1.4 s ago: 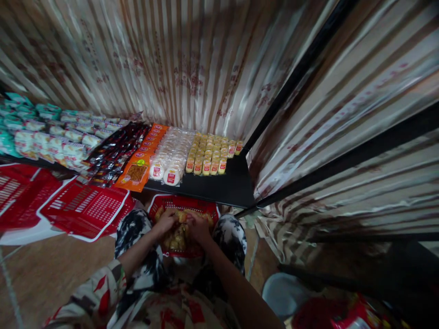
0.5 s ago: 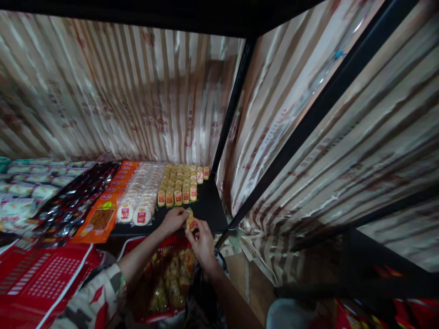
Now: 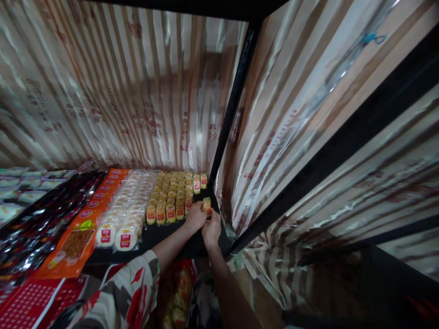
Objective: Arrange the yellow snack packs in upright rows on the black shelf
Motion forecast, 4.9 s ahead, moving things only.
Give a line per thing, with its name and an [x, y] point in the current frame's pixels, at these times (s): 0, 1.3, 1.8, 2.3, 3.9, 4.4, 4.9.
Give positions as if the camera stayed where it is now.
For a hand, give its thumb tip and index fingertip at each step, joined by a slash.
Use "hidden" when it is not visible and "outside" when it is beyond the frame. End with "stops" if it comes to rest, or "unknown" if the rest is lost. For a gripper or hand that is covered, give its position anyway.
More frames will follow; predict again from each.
yellow snack pack: [207, 207] [204, 184] stops
yellow snack pack: hidden hidden hidden hidden hidden [145, 287] [162, 273]
left hand: [203, 209]/[205, 205] [216, 196]/[214, 193] unknown
right hand: [207, 217]/[208, 209] [205, 194]/[203, 191] unknown

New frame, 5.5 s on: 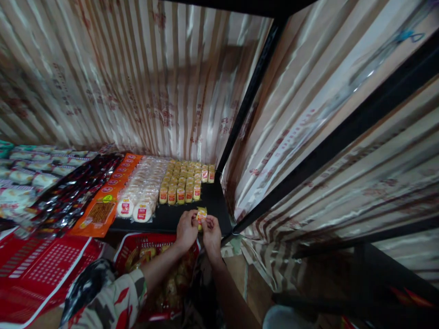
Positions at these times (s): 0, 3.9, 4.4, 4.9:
yellow snack pack: [201, 218] [205, 178] stops
yellow snack pack: hidden hidden [163, 251] [172, 253]
right hand: [203, 219]/[205, 218] [168, 275]/[167, 276] [170, 263]/[168, 259] unknown

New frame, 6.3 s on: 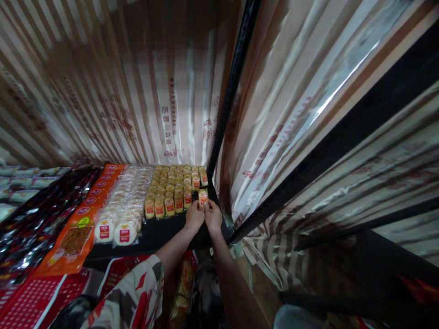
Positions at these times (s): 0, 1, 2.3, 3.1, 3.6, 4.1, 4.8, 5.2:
yellow snack pack: [203, 197] [197, 188] stops
yellow snack pack: hidden hidden hidden hidden hidden [162, 272] [181, 255] [191, 237]
left hand: [202, 205]/[202, 203] [201, 197]/[200, 193] [175, 243]/[181, 245] unknown
right hand: [206, 203]/[206, 201] [201, 194]/[200, 188] [182, 241]/[177, 237] unknown

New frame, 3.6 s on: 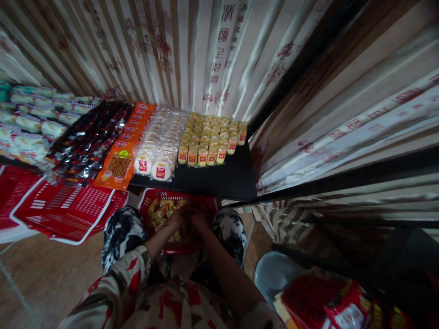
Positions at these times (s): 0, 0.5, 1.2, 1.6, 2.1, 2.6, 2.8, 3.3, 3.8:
yellow snack pack: hidden [192, 208] [216, 201] [228, 189] [245, 165] [252, 146] [250, 140] [245, 136] [246, 135]
right hand: [191, 217]/[184, 212] [195, 214]/[191, 213] [213, 207]/[215, 186] [229, 189]/[225, 182] [242, 169]/[247, 162] [248, 151]/[252, 147] [248, 144]/[249, 141] [247, 140]/[248, 137] [248, 140]/[249, 138]

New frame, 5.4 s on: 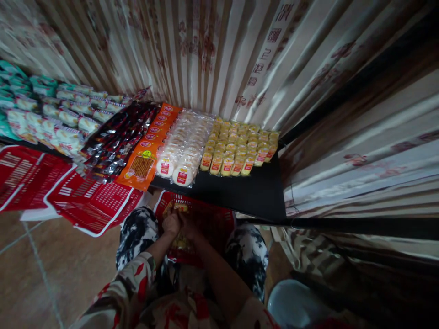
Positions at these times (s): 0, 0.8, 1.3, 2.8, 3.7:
yellow snack pack: hidden [189, 220] [210, 217] [264, 161] [258, 162]
left hand: [177, 217]/[177, 213] [186, 217]/[189, 219] [212, 208]/[215, 211] [270, 173]/[270, 166] [263, 185]/[267, 182]
right hand: [177, 224]/[174, 212] [193, 232]/[188, 217] [212, 229]/[214, 212] [267, 173]/[270, 162] [263, 183]/[262, 173]

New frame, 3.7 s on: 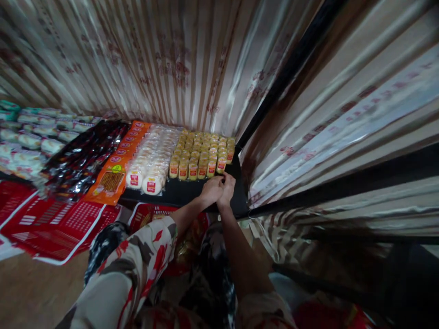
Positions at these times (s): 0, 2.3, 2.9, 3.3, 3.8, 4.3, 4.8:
yellow snack pack: hidden [172, 233] [191, 213] [214, 196] [235, 174] [234, 160] [231, 161]
left hand: [221, 183]/[226, 180] [167, 228]/[172, 229] [187, 211]/[190, 203] [210, 194]/[213, 186] [228, 176]/[229, 171] [226, 173]/[227, 169] [225, 172]/[226, 168]
right hand: [223, 182]/[223, 173] [179, 239]/[175, 234] [190, 223]/[193, 214] [213, 203]/[216, 196] [233, 178]/[238, 174] [233, 164]/[237, 163] [232, 165]/[233, 163]

